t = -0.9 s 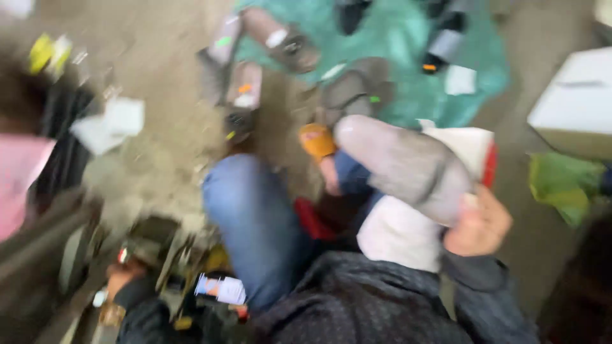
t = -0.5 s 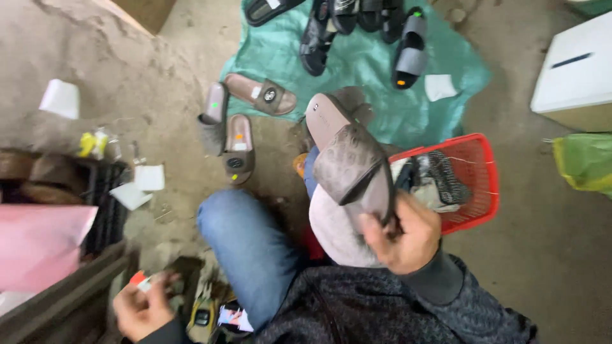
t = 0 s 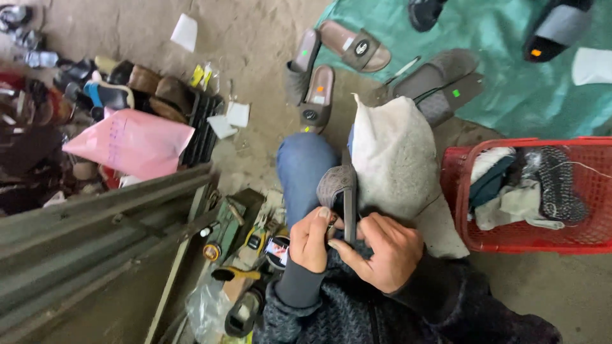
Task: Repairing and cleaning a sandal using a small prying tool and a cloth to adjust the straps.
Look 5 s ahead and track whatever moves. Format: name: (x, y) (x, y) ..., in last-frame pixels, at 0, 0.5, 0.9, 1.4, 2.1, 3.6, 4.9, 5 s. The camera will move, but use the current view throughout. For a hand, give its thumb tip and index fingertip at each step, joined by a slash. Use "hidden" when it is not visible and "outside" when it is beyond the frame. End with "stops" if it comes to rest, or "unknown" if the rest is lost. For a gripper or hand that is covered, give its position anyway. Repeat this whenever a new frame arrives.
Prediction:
gray patterned slide sandal: (343, 194) (337, 203) (337, 206) (338, 205) (334, 185) (338, 190) (326, 193) (324, 192)
small lighter with orange-red end: (331, 223) (332, 231) (334, 236) (314, 239) (301, 229) hidden (318, 252) (314, 250)
left hand: (323, 211)/(340, 232) (324, 223)/(322, 250) (323, 231)/(321, 250) (333, 239)/(318, 246) (310, 228)/(316, 225) (330, 218)/(332, 236) (340, 244)/(324, 214) (335, 241)/(325, 215)
right hand: (333, 240)/(365, 244) (332, 260)/(366, 263) (334, 261)/(367, 262) (339, 261)/(367, 261) (333, 245)/(365, 249) (341, 249)/(367, 258) (329, 259)/(340, 247) (327, 262)/(340, 249)

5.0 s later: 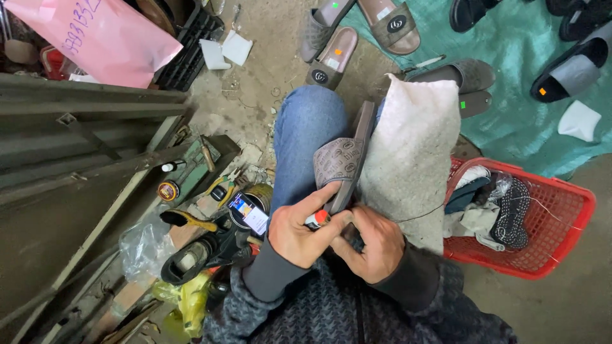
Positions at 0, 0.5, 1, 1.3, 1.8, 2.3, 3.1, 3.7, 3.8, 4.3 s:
gray patterned slide sandal: (346, 161) (338, 148) (441, 171) (447, 163) (449, 152) (455, 153) (433, 145) (427, 133) (422, 131) (407, 158)
small lighter with orange-red end: (318, 220) (287, 231) (335, 225) (336, 156) (390, 156) (401, 158) (323, 138) (300, 140) (287, 142) (299, 165)
left hand: (344, 215)/(338, 186) (316, 213)/(310, 189) (369, 220)/(372, 192) (377, 173)/(352, 131) (384, 143)/(372, 176) (391, 146)/(378, 177) (353, 138)/(349, 137) (328, 135)/(326, 143) (317, 140)/(315, 145) (317, 156)/(334, 146)
right hand: (331, 235)/(344, 225) (484, 192)/(532, 159) (434, 229)/(429, 217) (437, 181)/(425, 181) (427, 176)/(420, 170) (423, 178)/(419, 168) (551, 175)/(538, 166) (499, 153)/(486, 160) (499, 153)/(486, 158) (475, 167)/(495, 124)

